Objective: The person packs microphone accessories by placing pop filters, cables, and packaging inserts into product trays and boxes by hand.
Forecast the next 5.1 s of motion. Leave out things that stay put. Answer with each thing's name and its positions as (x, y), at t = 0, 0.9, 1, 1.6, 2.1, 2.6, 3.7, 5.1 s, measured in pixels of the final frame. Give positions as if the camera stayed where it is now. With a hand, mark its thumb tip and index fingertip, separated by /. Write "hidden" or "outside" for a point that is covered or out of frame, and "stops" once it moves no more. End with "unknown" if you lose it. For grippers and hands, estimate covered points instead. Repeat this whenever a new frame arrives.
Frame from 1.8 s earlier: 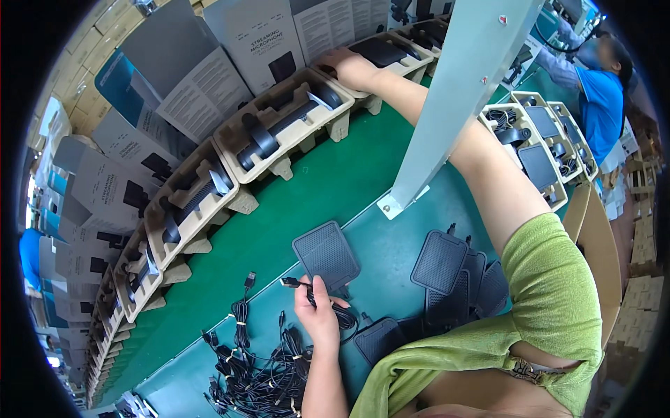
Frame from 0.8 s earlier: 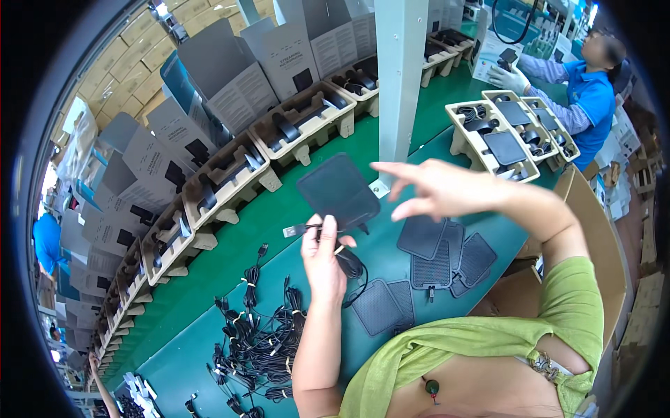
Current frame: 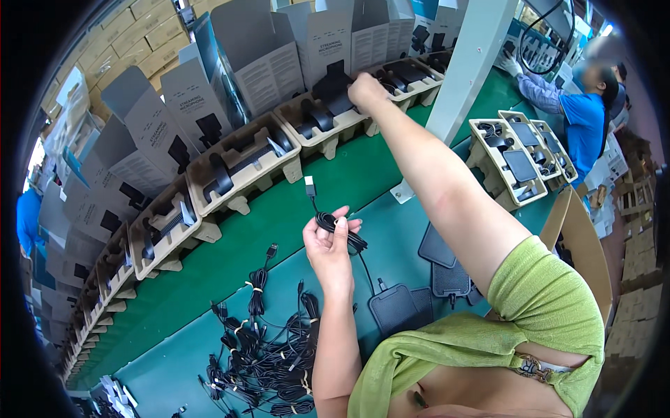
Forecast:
black square pop filter: (334, 92) (355, 91) stops
bundled black USB cable: (340, 230) (352, 231) (371, 162) (352, 271) hidden hidden hidden hidden
black square pop filter: (394, 309) (394, 309) (394, 309) (394, 309) (394, 309) (394, 309) (394, 309) (260, 130)
left hand: (340, 218)/(318, 205) (345, 229)/(346, 215) (360, 235)/(363, 221) (341, 244)/(361, 258) (319, 248)/(313, 240) (327, 260)/(319, 248) (377, 346)/(353, 301) outside
right hand: (354, 82)/(362, 79) (375, 228)/(354, 201) (379, 179)/(379, 163) (372, 270)/(335, 253) (318, 93)/(319, 92) (302, 110)/(303, 103) (303, 120)/(296, 107) (268, 123)/(275, 116)

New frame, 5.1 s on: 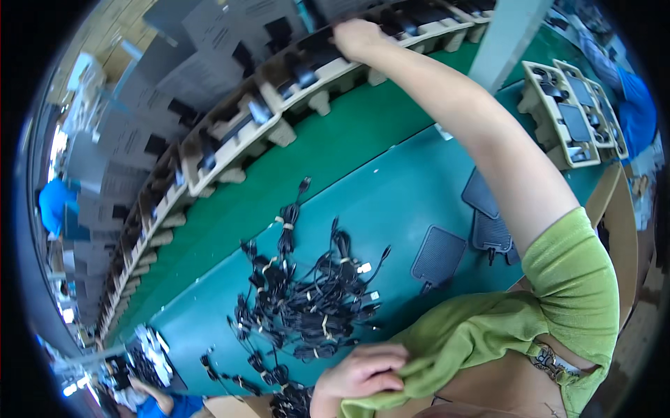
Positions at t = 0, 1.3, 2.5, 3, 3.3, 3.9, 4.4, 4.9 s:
black square pop filter: (320, 46) (354, 28) stops
bundled black USB cable: hidden (346, 243) (323, 15) hidden hidden hidden hidden hidden
bundled black USB cable: hidden hidden (340, 243) (340, 243) (340, 243) (341, 242) (323, 211) (382, 195)
left hand: (395, 390)/(398, 370) (324, 227)/(353, 223) (317, 239)/(308, 228) (315, 244)/(308, 232) (313, 244)/(307, 233) (348, 248)/(330, 240) (327, 249)/(301, 225) (361, 275)/(374, 251)
right hand: (331, 39)/(337, 33) (327, 214)/(296, 205) (316, 42)/(317, 41) (299, 60)/(305, 47) (307, 55)/(308, 51) (309, 139)/(298, 133) (339, 210)/(339, 194) (382, 195)/(369, 203)

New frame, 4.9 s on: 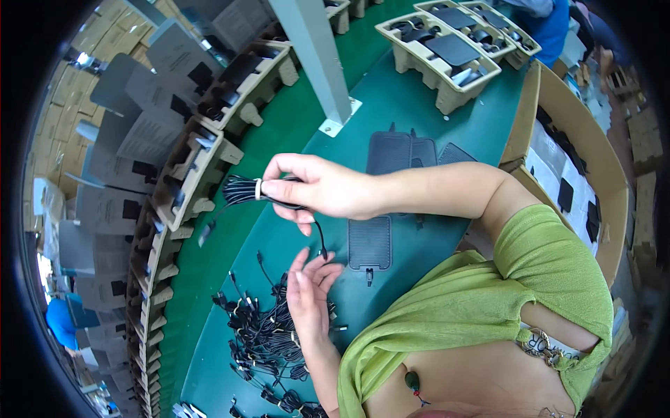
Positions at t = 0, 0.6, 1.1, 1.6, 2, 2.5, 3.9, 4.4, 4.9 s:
bundled black USB cable: (256, 189) (288, 286) (267, 291) (255, 292) (249, 291) (232, 301) (146, 175) hidden hidden
black square pop filter: (388, 153) (388, 153) (388, 153) (388, 180) (173, 146) stops
left hand: (303, 271)/(316, 248) (260, 302)/(275, 242) (257, 271)/(262, 257) (267, 280)/(259, 267) (258, 284)/(257, 273) (242, 298)/(242, 287) (269, 287)/(244, 277) (269, 290)/(246, 281) (267, 293)/(248, 284)
right hand: (266, 190)/(267, 203) (304, 297)/(297, 282) (359, 231)/(322, 230) (388, 176)/(366, 162) (181, 140)/(185, 120) (193, 179)/(196, 165) (153, 179)/(160, 166) (173, 183)/(174, 180) (171, 182)/(173, 175)

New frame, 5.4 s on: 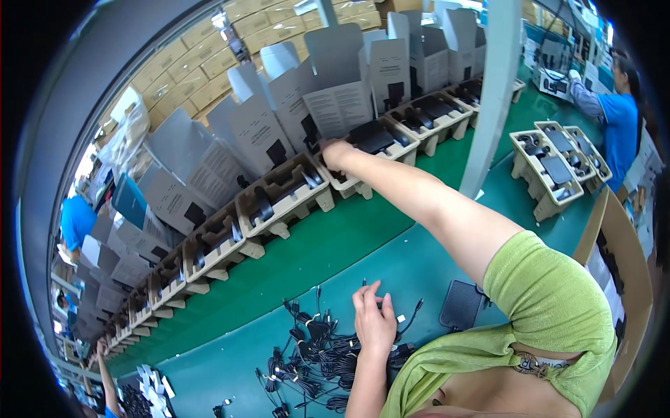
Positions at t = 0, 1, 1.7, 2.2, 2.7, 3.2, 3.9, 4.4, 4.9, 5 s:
black square pop filter: (461, 305) (444, 319) (411, 309) (364, 346) (315, 148) (294, 170) (285, 178) hidden hidden hidden
bundled black USB cable: hidden hidden hidden hidden hidden hidden (290, 330) (251, 364) (252, 369) (256, 368)
left hand: (389, 296)/(380, 282) (375, 309)/(375, 300) outside/(400, 404) (348, 366)/(334, 348) (381, 351)/(374, 338) (395, 354)/(388, 342) (406, 350)/(393, 332) (313, 390)/(305, 383) (260, 388)/(214, 408) (265, 374)/(224, 386)
right hand: (335, 158)/(333, 156) (462, 311)/(437, 300) (425, 307)/(418, 304) (375, 327)/(366, 310) (320, 124)/(318, 120) (287, 147)/(286, 145) (287, 339)/(300, 320) (253, 363)/(247, 355) (253, 366)/(244, 363) (261, 369)/(246, 361)

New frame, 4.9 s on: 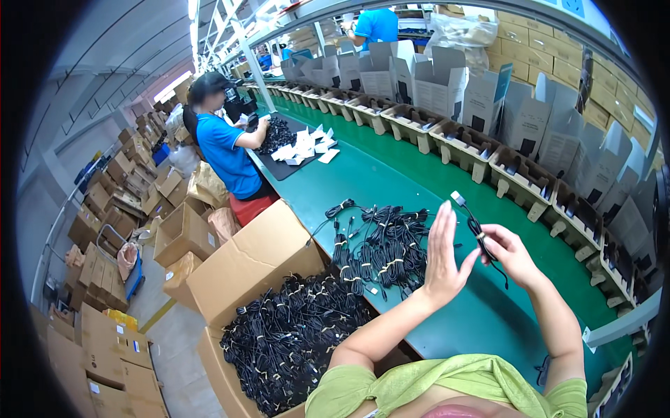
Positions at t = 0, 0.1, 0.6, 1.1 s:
bundled black USB cable: (481, 236) (494, 239) (519, 281) (534, 295)
left hand: (474, 248)/(452, 214) (486, 248)/(465, 217) (513, 290)/(514, 298) (526, 287)/(529, 283)
right hand: (487, 237)/(480, 229) (499, 243)/(493, 230) (521, 285)/(520, 273) (539, 305)/(541, 288)

